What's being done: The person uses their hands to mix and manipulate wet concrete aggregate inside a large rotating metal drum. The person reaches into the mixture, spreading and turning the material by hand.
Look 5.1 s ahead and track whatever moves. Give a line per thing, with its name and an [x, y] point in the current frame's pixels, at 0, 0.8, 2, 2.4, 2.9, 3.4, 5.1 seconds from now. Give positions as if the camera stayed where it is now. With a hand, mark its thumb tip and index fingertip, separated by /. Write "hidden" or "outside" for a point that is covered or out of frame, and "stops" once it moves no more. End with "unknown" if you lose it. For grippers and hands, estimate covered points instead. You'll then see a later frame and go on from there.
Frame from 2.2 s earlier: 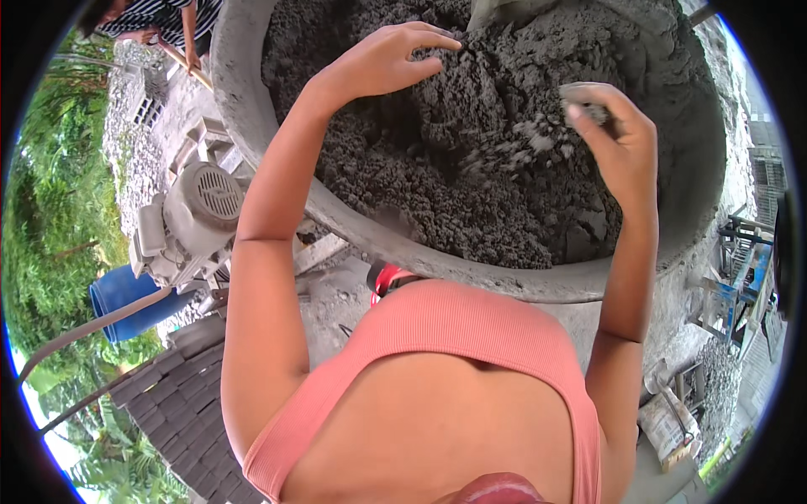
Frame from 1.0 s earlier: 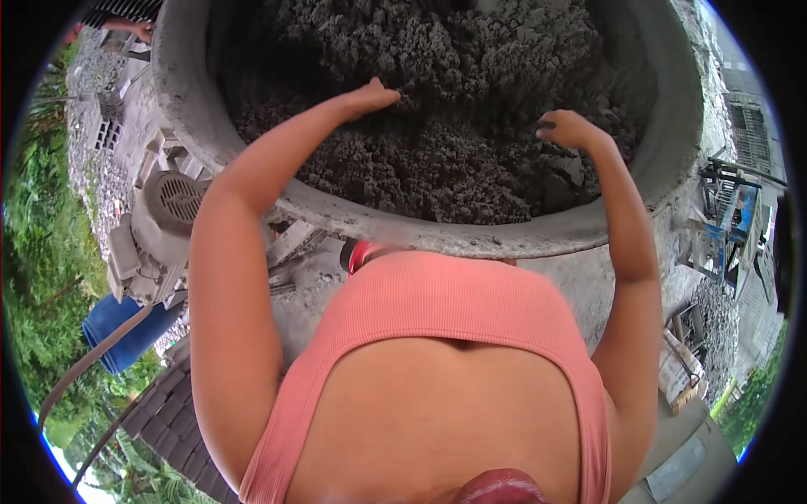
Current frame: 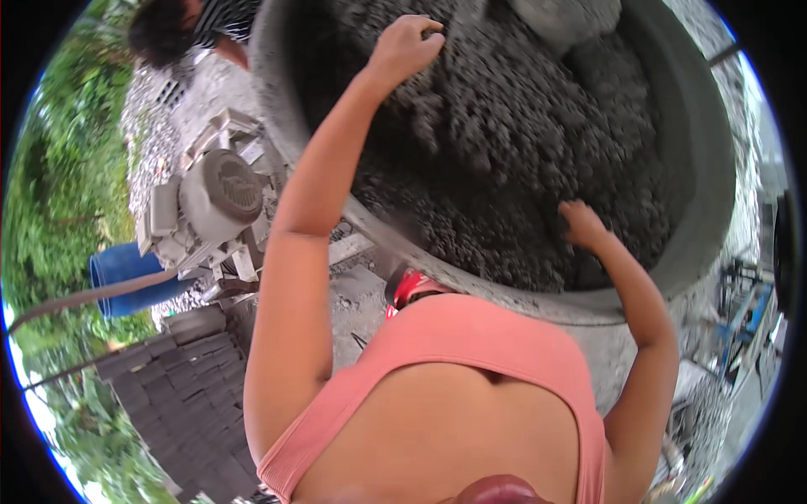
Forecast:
lump of wet concrete: hidden hidden hidden hidden [600, 165] [542, 179] [481, 209]
left hand: [435, 32]/[432, 20] [283, 41]/[288, 31] [443, 246]/[463, 188] [465, 243]/[478, 196] [349, 145]/[364, 119] [381, 190]/[392, 188] [408, 216]/[402, 222]
right hand: [568, 232]/[559, 204] [581, 201]/[580, 186] [565, 201]/[560, 166] [600, 224]/[599, 191] [581, 161]/[597, 124] [537, 177]/[545, 141] [475, 220]/[481, 204]

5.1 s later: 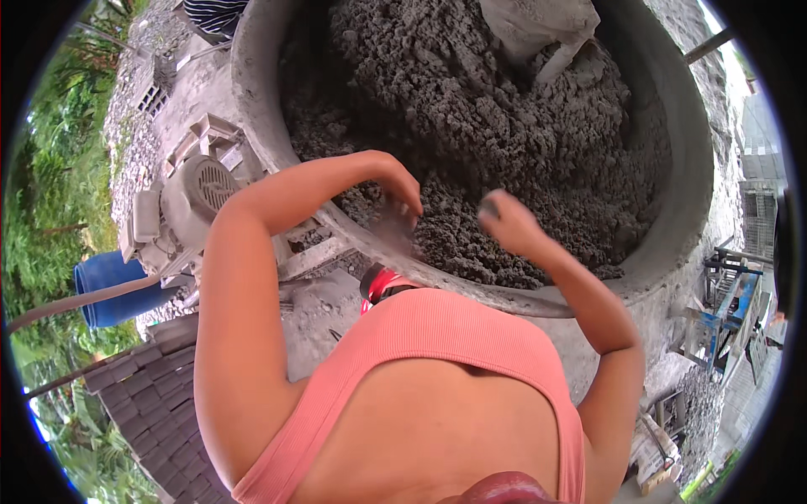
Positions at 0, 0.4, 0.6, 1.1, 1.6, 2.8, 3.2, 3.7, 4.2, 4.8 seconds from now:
lump of wet concrete: [488, 208] [480, 256] [479, 207] [491, 210] [635, 162] hidden hidden hidden hidden hidden
lump of wet concrete: hidden hidden hidden hidden hidden hidden hidden hidden [565, 167] [548, 182]
left hand: [412, 216]/[404, 222] [431, 231]/[422, 252] [437, 214]/[427, 235] [476, 217]/[470, 218] [377, 73]/[388, 52] [280, 40]/[296, 36] [309, 44]/[321, 44] [335, 54]/[335, 51] [340, 72]/[340, 69] [386, 131]/[389, 120]
right hand: [483, 220]/[487, 204] [475, 252]/[475, 235] [473, 216]/[474, 199] [491, 175]/[468, 187] [642, 152]/[637, 144] [570, 188]/[573, 140] [569, 209]/[587, 146] [616, 201]/[614, 172] [558, 165]/[559, 151] [543, 188]/[540, 169]

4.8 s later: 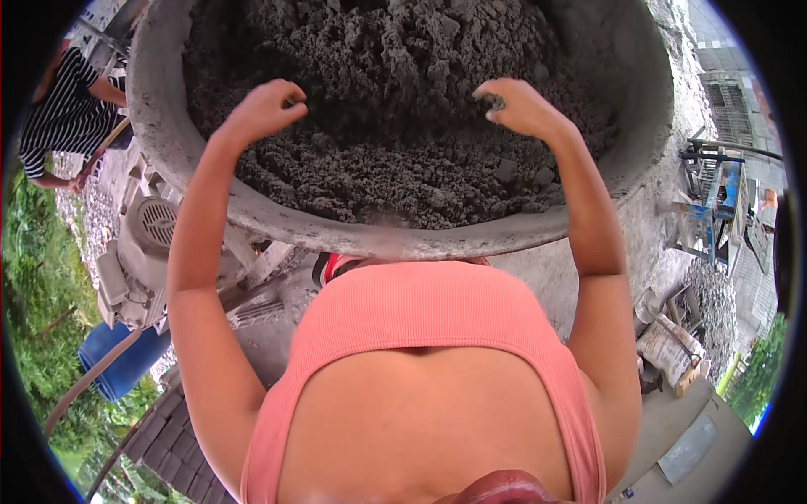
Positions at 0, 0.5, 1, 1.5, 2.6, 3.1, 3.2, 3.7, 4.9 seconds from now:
left hand: [298, 103]/[299, 90] [324, 119]/[331, 93] [323, 109]/[330, 92] [323, 103]/[329, 88] [294, 66]/[290, 46] [214, 58]/[191, 42] [221, 67]/[205, 48] [345, 133]/[303, 77] [219, 91]/[266, 48]
right hand: [488, 110]/[478, 90] [489, 121]/[479, 104] [487, 117]/[476, 106] [481, 118]/[468, 102] [453, 105]/[457, 63] [482, 88]/[497, 60] [491, 82]/[507, 69] [534, 91]/[544, 85] [544, 58]/[546, 18]

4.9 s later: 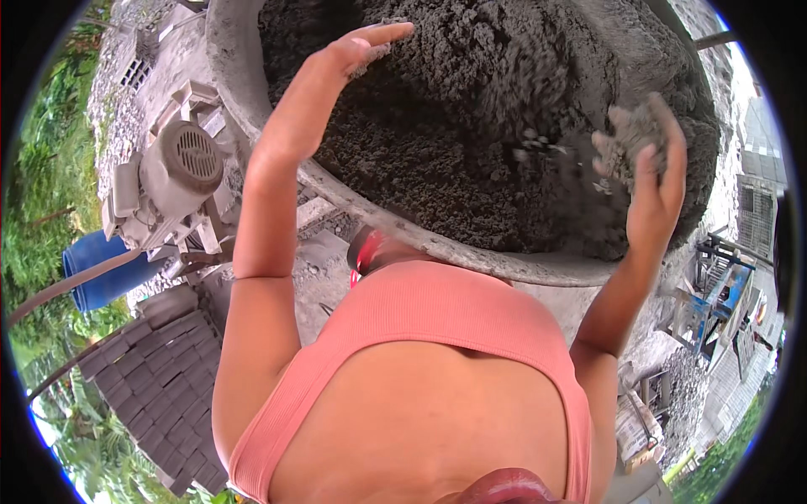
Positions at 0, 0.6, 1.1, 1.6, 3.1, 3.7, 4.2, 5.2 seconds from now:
lump of wet concrete: [634, 141] [575, 121] hidden hidden hidden hidden hidden hidden
left hand: [364, 39]/[408, 22] [416, 110]/[424, 106] [420, 115]/[416, 111] [424, 119]/[425, 113] [359, 74]/[359, 76] [487, 204]/[502, 193] [344, 109]/[355, 86] [235, 131]/[237, 110]
right hand: [634, 135]/[643, 102] [568, 116]/[565, 93] [526, 193]/[531, 183] [527, 201]/[534, 188] [495, 151]/[499, 129] [489, 112]/[464, 120] [649, 116]/[642, 107] [255, 118]/[260, 93]

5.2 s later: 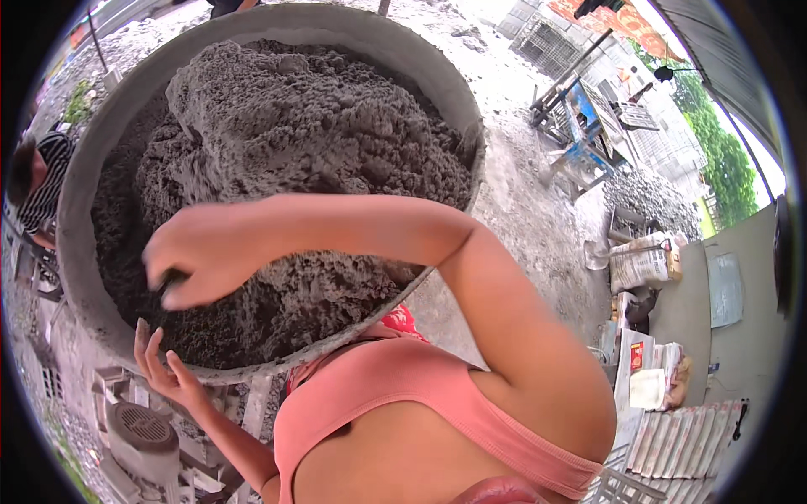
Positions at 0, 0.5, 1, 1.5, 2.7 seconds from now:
lump of wet concrete: [171, 280] [265, 221] [320, 202] [307, 229] hidden
left hand: [166, 346]/[154, 328] [153, 279]/[146, 251] [201, 247]/[201, 226] [197, 266]/[200, 257] [215, 275]/[217, 270]
right hand: [179, 303]/[167, 283] [259, 234]/[255, 225] [312, 207]/[314, 194] [304, 238]/[302, 222] [297, 260]/[298, 244]

